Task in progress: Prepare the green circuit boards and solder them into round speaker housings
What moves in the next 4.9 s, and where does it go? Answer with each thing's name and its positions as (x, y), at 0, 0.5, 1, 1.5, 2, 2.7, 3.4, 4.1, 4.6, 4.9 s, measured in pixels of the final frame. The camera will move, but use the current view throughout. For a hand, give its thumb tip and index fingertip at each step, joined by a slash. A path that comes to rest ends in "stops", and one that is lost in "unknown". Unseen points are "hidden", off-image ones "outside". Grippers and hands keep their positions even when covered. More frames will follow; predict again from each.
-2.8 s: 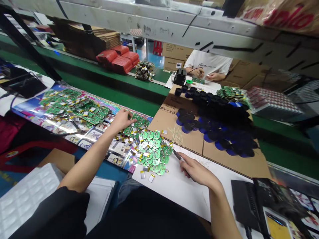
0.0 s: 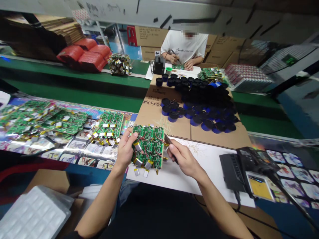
black-handled cutting pliers: (170, 145) (174, 139) (180, 139) (171, 141) (170, 141) (170, 150) (170, 152) (169, 154) (169, 153) (169, 161)
green circuit board panel with batteries: (148, 145) (146, 143) (143, 136) (144, 136) (143, 137) (148, 139) (145, 134) (144, 136) stops
left hand: (139, 132)/(136, 134) (135, 131)/(133, 133) (128, 127)/(127, 127) (132, 126)/(130, 127) (132, 127)/(130, 128) (139, 125)/(138, 125) (134, 123)/(132, 127) (135, 125)/(132, 129) (135, 124)/(131, 129) (138, 125)/(136, 126)
right hand: (169, 145)/(168, 154) (166, 147)/(165, 140) (175, 145)/(169, 141) (172, 146)/(166, 141) (171, 145)/(165, 140) (171, 147)/(168, 159) (171, 154)/(167, 156) (169, 157)/(166, 156) (170, 156)/(167, 159) (169, 158)/(164, 165)

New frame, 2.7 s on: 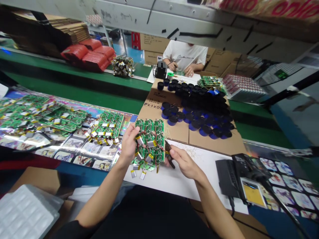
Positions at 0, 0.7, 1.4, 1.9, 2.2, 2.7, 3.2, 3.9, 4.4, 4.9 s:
black-handled cutting pliers: (169, 152) (168, 155) (167, 156) (167, 155) (168, 163) (168, 174) (172, 139) (169, 138) (180, 133) (187, 138)
green circuit board panel with batteries: (150, 141) (146, 135) (146, 137) (146, 137) (147, 138) (134, 133) (137, 137) (145, 145) (158, 137) (158, 133)
left hand: (141, 126)/(139, 127) (135, 124)/(133, 128) (137, 125)/(132, 130) (137, 125)/(132, 130) (139, 126)/(137, 127) (122, 122)/(120, 124) unknown
right hand: (170, 150)/(166, 161) (169, 157)/(165, 158) (168, 159)/(164, 158) (168, 158)/(166, 162) (168, 161)/(162, 167) (168, 168)/(163, 179) (171, 139)/(168, 139) (160, 152)/(161, 141) (170, 138)/(173, 139) (176, 140)/(174, 138)

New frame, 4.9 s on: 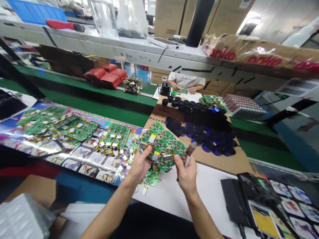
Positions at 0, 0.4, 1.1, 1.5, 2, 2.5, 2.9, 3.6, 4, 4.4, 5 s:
black-handled cutting pliers: (189, 153) (180, 157) (178, 158) (179, 167) (177, 171) (175, 181) (175, 192) (172, 146) (177, 150) (184, 167) (172, 158)
green circuit board panel with batteries: (162, 146) (155, 161) (156, 163) (156, 172) (155, 165) (154, 165) (154, 163) (146, 157) stops
left hand: (151, 147)/(154, 143) (153, 157)/(146, 159) (155, 158)/(148, 162) (154, 161)/(146, 162) (154, 158)/(146, 161) (153, 157)/(148, 158) (152, 154)/(149, 154) (143, 154)/(134, 157) (123, 133)/(116, 130) (120, 131)/(111, 126) (109, 131)/(105, 131)
right hand: (179, 154)/(177, 152) (183, 159)/(174, 159) (179, 161)/(175, 168) (180, 165)/(174, 177) (179, 172)/(179, 185) (176, 177)/(171, 190) (178, 182)/(168, 195) (172, 148)/(168, 141) (174, 150)/(174, 148) (177, 163)/(177, 162) (172, 155)/(165, 157)

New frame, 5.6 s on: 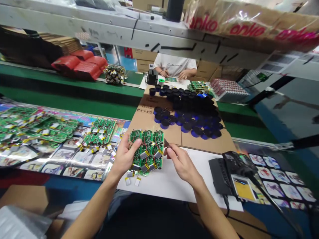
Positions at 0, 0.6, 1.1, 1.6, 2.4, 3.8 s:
black-handled cutting pliers: (167, 147) (166, 154) (166, 160) (166, 166) (164, 138) (170, 126)
green circuit board panel with batteries: (147, 149) (147, 149) (149, 149) (146, 144) (126, 148) (141, 134)
left hand: (141, 139)/(138, 130) (142, 139)/(140, 133) (144, 136)/(143, 132) (143, 132)/(140, 130) (113, 141)/(115, 136) (136, 150)/(136, 138)
right hand: (168, 147)/(166, 155) (166, 153)/(164, 163) (167, 156)/(162, 168) (165, 163)/(162, 174) (163, 140)/(158, 134) (159, 132)/(162, 130)

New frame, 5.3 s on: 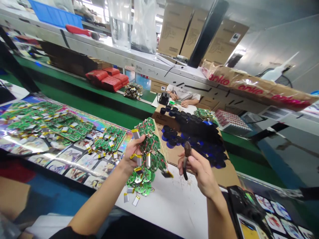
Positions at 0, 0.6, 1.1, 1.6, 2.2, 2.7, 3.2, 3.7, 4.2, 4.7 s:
black-handled cutting pliers: (186, 157) (176, 149) (176, 152) (175, 163) (175, 167) (174, 167) (172, 177) (171, 180) (172, 173) (166, 161)
green circuit board panel with batteries: (151, 144) (155, 151) (155, 154) (157, 161) (156, 157) (156, 157) (154, 159) (151, 156) (146, 155) (143, 154)
left hand: (146, 134)/(146, 137) (157, 146)/(156, 144) (156, 149)/(154, 146) (158, 153)/(157, 152) (158, 149)/(157, 141) (157, 150)/(156, 140) (156, 150)/(156, 148) (154, 148)/(153, 144) (146, 147)/(143, 145) (144, 147)/(142, 144)
right hand: (189, 155)/(180, 157) (178, 154)/(172, 148) (177, 156)/(171, 160) (176, 161)/(168, 169) (176, 170)/(171, 175) (175, 170)/(171, 175) (173, 175)/(169, 186) (172, 178)/(170, 191) (172, 169)/(169, 180) (164, 154)/(161, 159)

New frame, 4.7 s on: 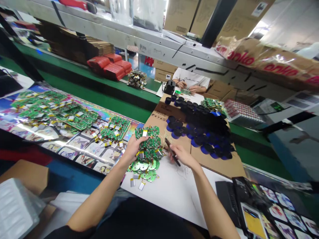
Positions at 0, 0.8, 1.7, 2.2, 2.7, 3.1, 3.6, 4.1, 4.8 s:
black-handled cutting pliers: (171, 151) (174, 153) (166, 158) (170, 141) (176, 146) (176, 149) (177, 156) (176, 168) (174, 174)
green circuit board panel with batteries: (148, 143) (145, 150) (145, 150) hidden hidden hidden hidden hidden hidden
green circuit board panel with batteries: (115, 129) (117, 128) (114, 125) (147, 138) (157, 146) (160, 149) (161, 150) (162, 153) (159, 148)
left hand: (149, 137)/(147, 134) (123, 124)/(118, 118) (111, 119)/(100, 114) (139, 127)/(139, 124) (150, 138)/(150, 132) (152, 139)/(152, 133) (155, 139)/(155, 133) (156, 140)/(157, 135) (154, 137)/(153, 132)
right hand: (169, 144)/(166, 149) (171, 154)/(170, 150) (161, 161)/(160, 162) (172, 145)/(165, 142) (177, 149)/(170, 152) (178, 149)/(174, 159) (178, 156)/(174, 166) (178, 163)/(173, 175) (175, 170)/(171, 182)

